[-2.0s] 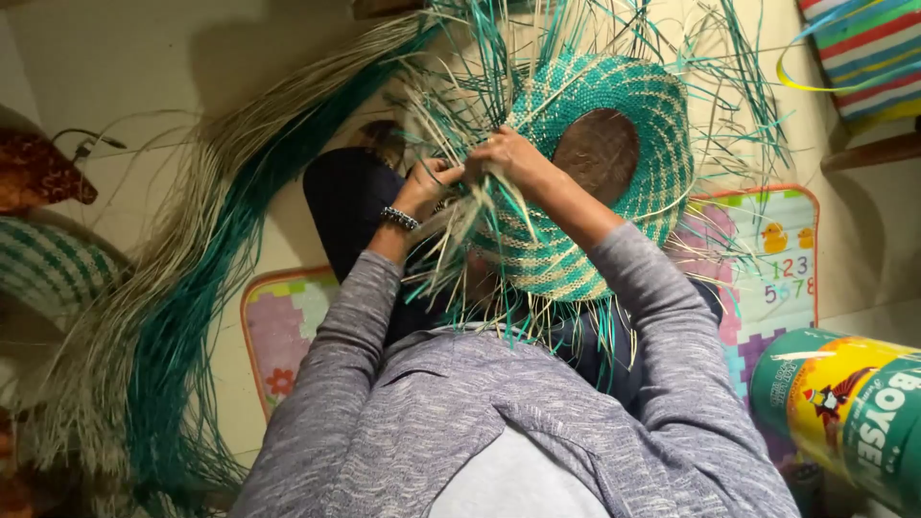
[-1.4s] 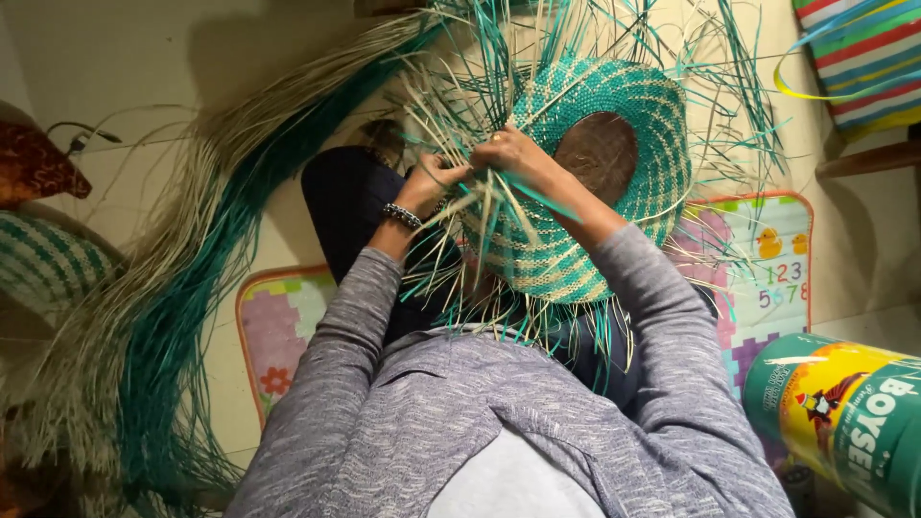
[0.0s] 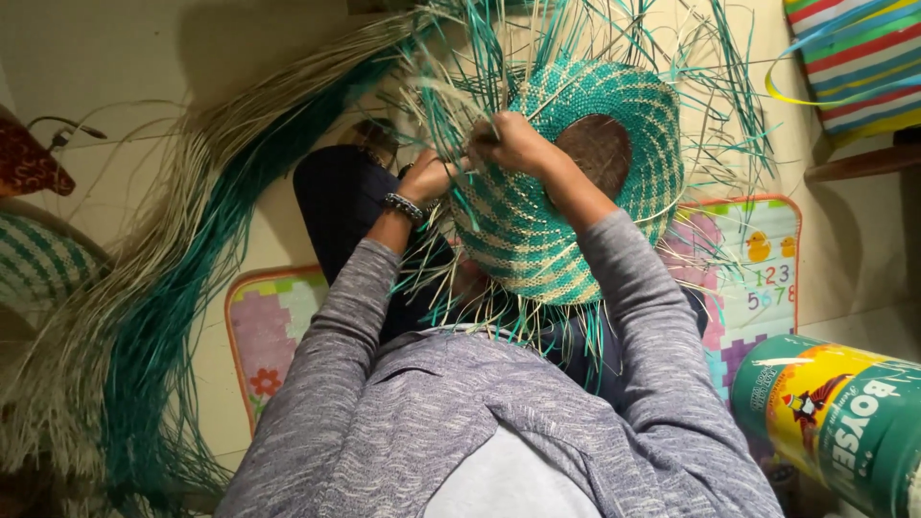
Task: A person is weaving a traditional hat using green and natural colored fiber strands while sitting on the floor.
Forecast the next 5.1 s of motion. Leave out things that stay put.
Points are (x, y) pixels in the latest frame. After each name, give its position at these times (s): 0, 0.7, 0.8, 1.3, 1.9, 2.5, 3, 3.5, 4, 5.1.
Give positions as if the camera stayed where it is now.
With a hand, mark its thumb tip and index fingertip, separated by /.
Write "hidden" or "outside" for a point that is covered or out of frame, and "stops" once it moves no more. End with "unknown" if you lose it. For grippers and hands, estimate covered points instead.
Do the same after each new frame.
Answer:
right hand: (472, 156)/(472, 150) (479, 169)/(488, 165) (485, 175)/(490, 173) (484, 156)/(482, 148) (492, 175)/(494, 167) (491, 174)/(486, 162) (489, 153)/(488, 144) (484, 156)/(485, 134) (534, 143)/(549, 110) (495, 177)/(499, 180)

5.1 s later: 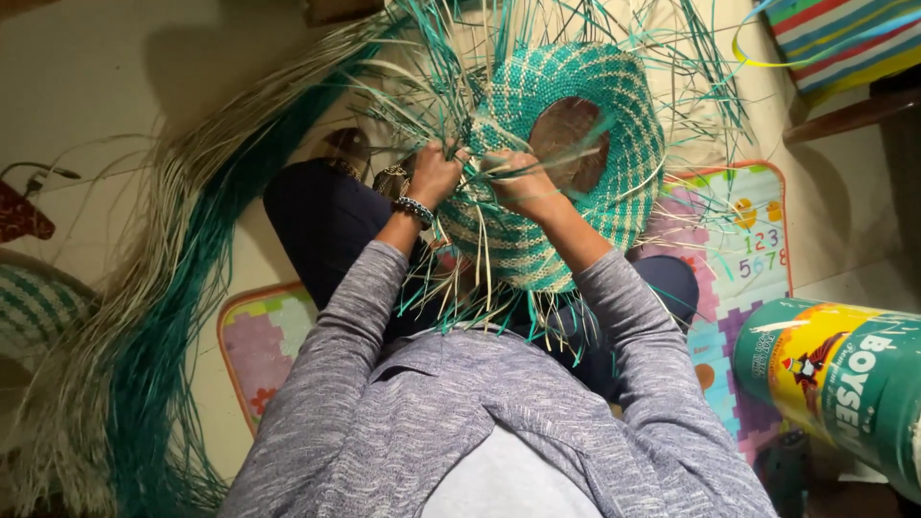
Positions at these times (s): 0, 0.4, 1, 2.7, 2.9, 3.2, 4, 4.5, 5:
green and natural woven hat: (554, 164) (555, 163) (555, 163) (524, 154) (547, 160) (553, 158) (547, 164) (552, 161) (561, 155)
left hand: (473, 152)/(460, 154) (469, 146)/(459, 155) (455, 155)/(458, 143) (430, 142)/(415, 143) (455, 149)/(433, 165) (442, 145)/(440, 165) (457, 168)/(424, 167) (455, 184)/(432, 182) (449, 185)/(448, 177)
right hand: (482, 171)/(486, 173) (472, 168)/(482, 183) (462, 162)/(474, 174) (612, 237)/(618, 242) (564, 148)/(568, 161) (449, 242)/(431, 224) (592, 239)/(588, 222) (683, 143)/(682, 134) (454, 187)/(453, 183)

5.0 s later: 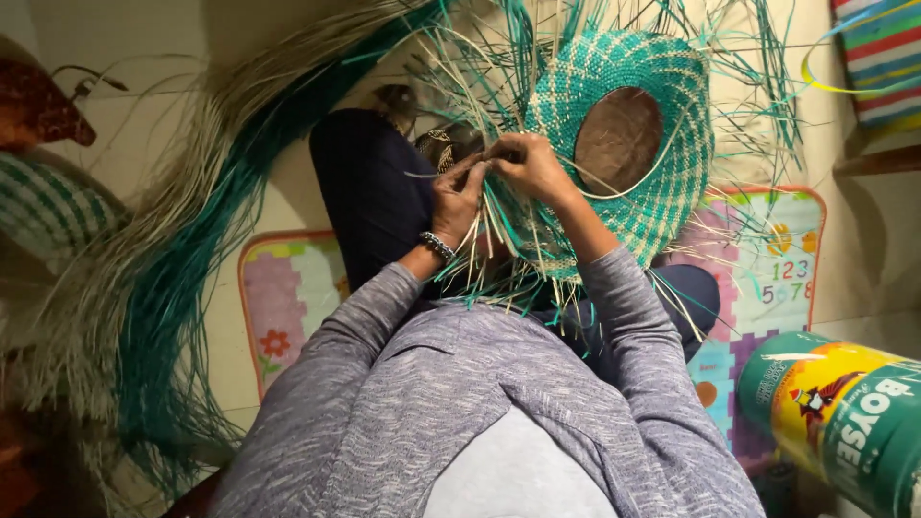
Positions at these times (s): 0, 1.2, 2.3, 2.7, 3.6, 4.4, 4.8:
left hand: (487, 166)/(486, 158) (480, 166)/(482, 165) (473, 154)/(475, 162) (476, 155)/(479, 159) (485, 165)/(485, 164) (470, 169)/(480, 166) (474, 163)/(480, 157)
right hand: (491, 169)/(490, 165) (502, 161)/(508, 160) (879, 15)/outside (526, 142)/(535, 102) (487, 155)/(491, 152) (472, 161)/(473, 146) (493, 173)/(481, 159)

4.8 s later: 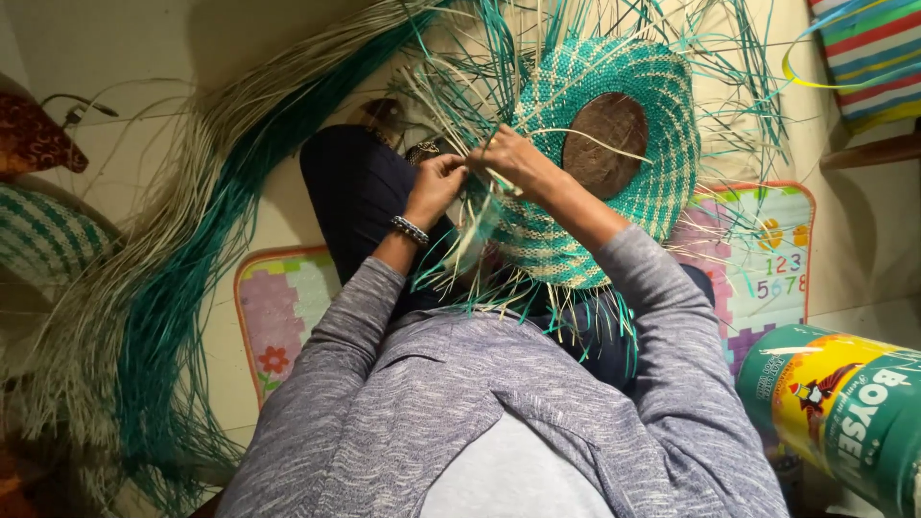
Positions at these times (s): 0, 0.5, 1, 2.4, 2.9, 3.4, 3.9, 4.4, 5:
left hand: (466, 171)/(472, 164) (466, 167)/(470, 174) (472, 165)/(471, 173) (475, 159)/(476, 163) (481, 158)/(478, 161) (479, 158)/(474, 162) (488, 155)/(480, 156) (488, 145)/(481, 146) (494, 142)/(479, 141)
right hand: (486, 180)/(473, 166) (478, 173)/(480, 170) (487, 173)/(487, 165) (488, 151)/(484, 152) (490, 147)/(492, 152) (496, 140)/(493, 153) (493, 134)/(499, 128) (494, 169)/(511, 167) (530, 197)/(524, 195)

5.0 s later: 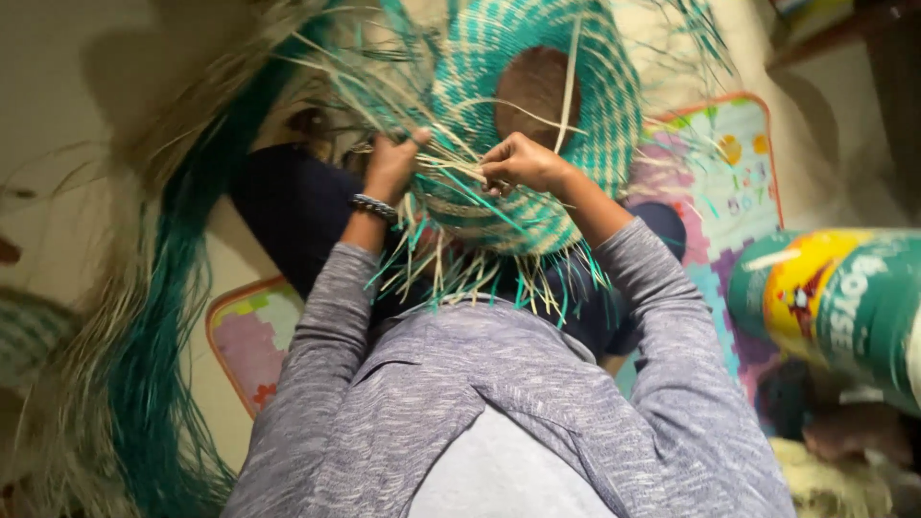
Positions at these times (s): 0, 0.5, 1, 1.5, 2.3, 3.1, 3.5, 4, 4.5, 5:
left hand: (430, 129)/(417, 131) (424, 129)/(410, 123) (419, 134)/(410, 141) (420, 134)/(415, 141) (407, 131)/(411, 159) (356, 201)/(365, 215) (327, 177)/(335, 173) (411, 167)/(419, 165) (414, 162)/(418, 163) (407, 171)/(417, 170)
right hand: (480, 176)/(474, 175) (538, 194)/(534, 198) (556, 180)/(551, 185) (554, 188)/(561, 190) (447, 214)/(434, 216) (428, 156)/(432, 154) (432, 159)/(436, 152) (428, 160)/(429, 163) (434, 157)/(432, 142) (401, 164)/(414, 157)

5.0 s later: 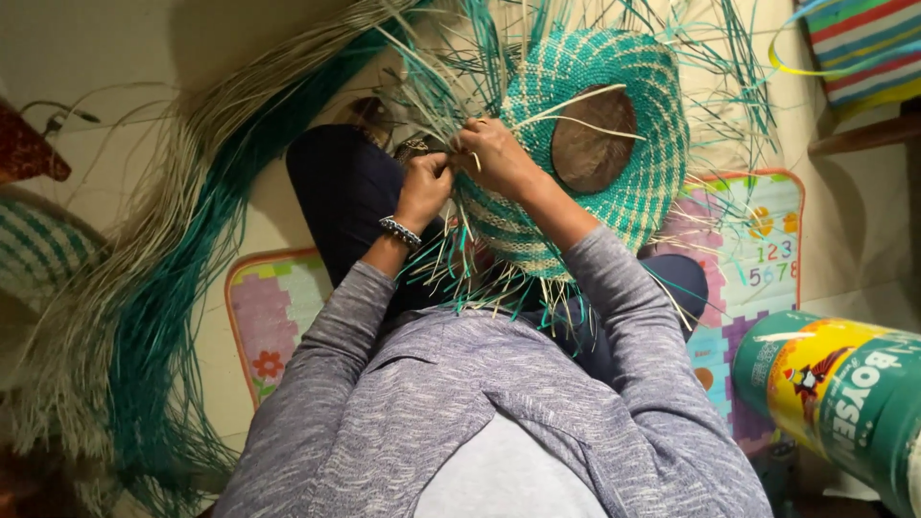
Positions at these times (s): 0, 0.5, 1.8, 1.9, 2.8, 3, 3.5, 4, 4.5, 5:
left hand: (449, 168)/(459, 170) (463, 163)/(466, 161) (463, 155)/(463, 162) (463, 157)/(461, 165) (461, 150)/(460, 162) (466, 144)/(467, 159) (463, 144)/(460, 168) (458, 150)/(452, 175) (461, 148)/(454, 172) (437, 143)/(441, 143)
right hand: (449, 160)/(462, 156) (467, 162)/(477, 156) (475, 175)/(471, 175) (477, 167)/(473, 169) (479, 195)/(493, 192) (475, 189)/(489, 182) (506, 206)/(501, 211) (542, 234)/(539, 247) (547, 251)/(555, 255) outside

